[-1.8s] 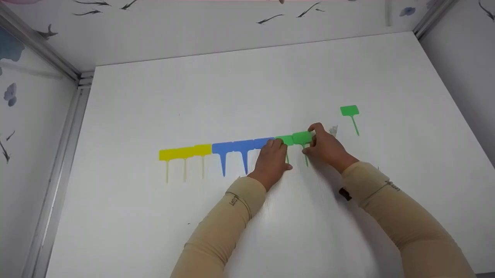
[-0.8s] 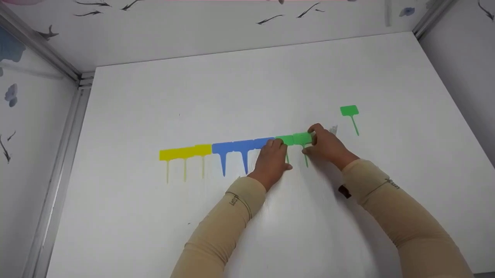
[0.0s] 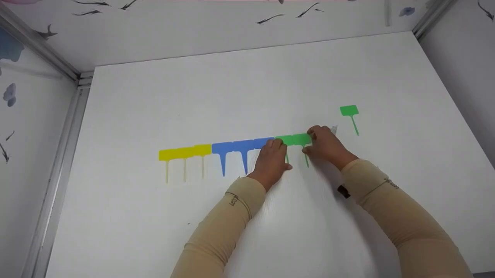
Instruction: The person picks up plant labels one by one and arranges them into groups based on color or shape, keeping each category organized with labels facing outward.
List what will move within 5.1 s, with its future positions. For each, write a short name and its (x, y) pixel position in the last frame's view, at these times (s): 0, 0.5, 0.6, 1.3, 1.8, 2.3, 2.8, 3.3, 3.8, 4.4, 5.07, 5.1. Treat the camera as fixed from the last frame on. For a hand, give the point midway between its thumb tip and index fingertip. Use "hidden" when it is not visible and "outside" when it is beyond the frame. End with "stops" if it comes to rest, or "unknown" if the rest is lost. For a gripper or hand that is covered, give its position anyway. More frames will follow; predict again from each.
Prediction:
left hand: (292, 157) (292, 157) (291, 157) (296, 155) (304, 156) (307, 154) stops
right hand: (309, 143) (309, 142) (309, 141) (313, 135) (321, 132) (330, 129) (341, 122) (353, 115) (359, 117) stops

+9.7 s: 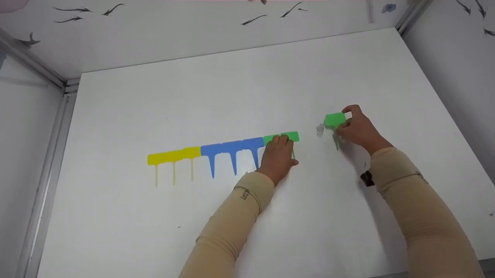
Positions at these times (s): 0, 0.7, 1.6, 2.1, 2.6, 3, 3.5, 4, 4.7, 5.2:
green T-shaped plant label: (335, 122) (319, 134) (310, 135) stops
right hand: (343, 121) (328, 133) (318, 135) (316, 135) stops

